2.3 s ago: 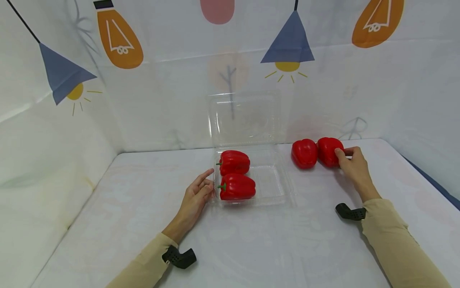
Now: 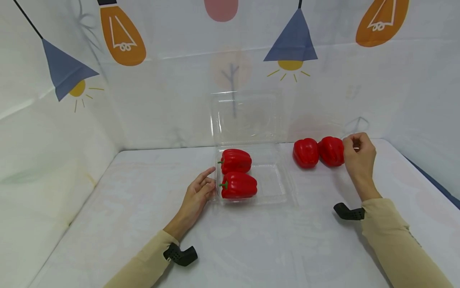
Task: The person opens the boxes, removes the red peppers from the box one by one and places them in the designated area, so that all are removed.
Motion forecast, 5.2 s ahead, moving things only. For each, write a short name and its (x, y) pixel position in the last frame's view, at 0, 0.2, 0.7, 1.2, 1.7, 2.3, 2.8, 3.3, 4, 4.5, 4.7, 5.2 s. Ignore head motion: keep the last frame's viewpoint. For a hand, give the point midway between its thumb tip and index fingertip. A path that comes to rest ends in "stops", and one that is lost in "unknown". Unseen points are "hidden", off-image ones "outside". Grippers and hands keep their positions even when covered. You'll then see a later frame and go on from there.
right hand: (352, 138) (347, 138) (333, 139) (314, 143) (297, 151) (277, 165) (260, 179) (246, 185) (244, 187) (246, 183) (248, 179) (250, 175)

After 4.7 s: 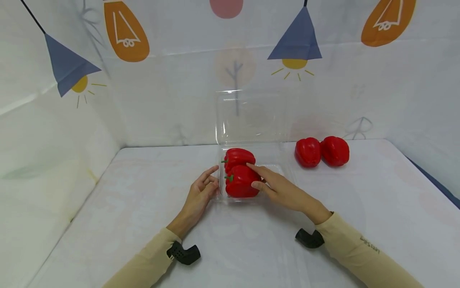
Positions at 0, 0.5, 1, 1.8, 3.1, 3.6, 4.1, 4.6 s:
red bell pepper: (243, 182) (245, 180) (245, 176) (255, 168) (267, 167) (273, 163) (277, 163) (281, 165)
right hand: (251, 178) (253, 174) (255, 172) (263, 167) (273, 165) (279, 161) (282, 160) (286, 161)

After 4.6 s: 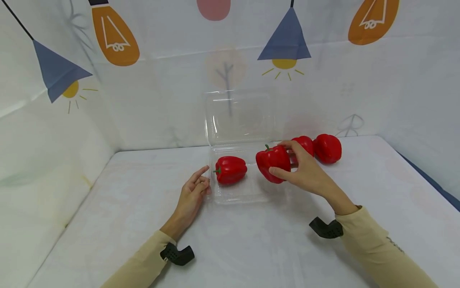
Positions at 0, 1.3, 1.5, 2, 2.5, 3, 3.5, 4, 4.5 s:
red bell pepper: (274, 164) (288, 168) (291, 167) (296, 166) (303, 165) (304, 169) (306, 176) (309, 181) (311, 178)
right hand: (278, 160) (292, 161) (294, 160) (300, 159) (307, 158) (307, 163) (308, 171) (312, 176) (314, 173)

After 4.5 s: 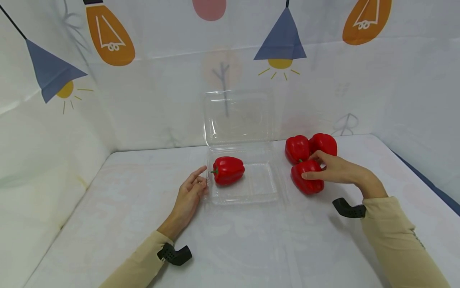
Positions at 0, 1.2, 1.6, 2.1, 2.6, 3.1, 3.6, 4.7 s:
right hand: (310, 172) (310, 166) (310, 165) (307, 159) (300, 163) (294, 167) (283, 178) (270, 180)

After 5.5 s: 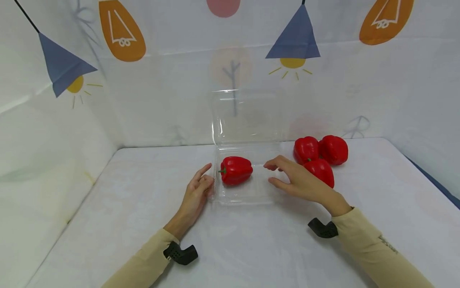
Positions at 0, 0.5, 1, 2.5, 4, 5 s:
red bell pepper: (236, 170) (236, 170) (236, 171) (238, 171) (251, 179) (289, 157)
clear plastic clamshell box: (249, 151) (249, 151) (249, 151) (248, 159) (251, 172) (256, 177)
right hand: (270, 178) (259, 175) (242, 172) (236, 173) (251, 181) (298, 159)

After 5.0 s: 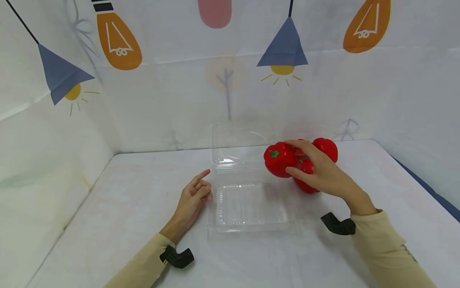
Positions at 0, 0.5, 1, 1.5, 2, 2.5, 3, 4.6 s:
red bell pepper: (281, 159) (296, 155) (313, 155) (329, 155) (337, 160) (338, 165) (339, 168) (340, 174)
right hand: (288, 160) (305, 153) (321, 149) (339, 146) (345, 151) (346, 158) (347, 161) (347, 167)

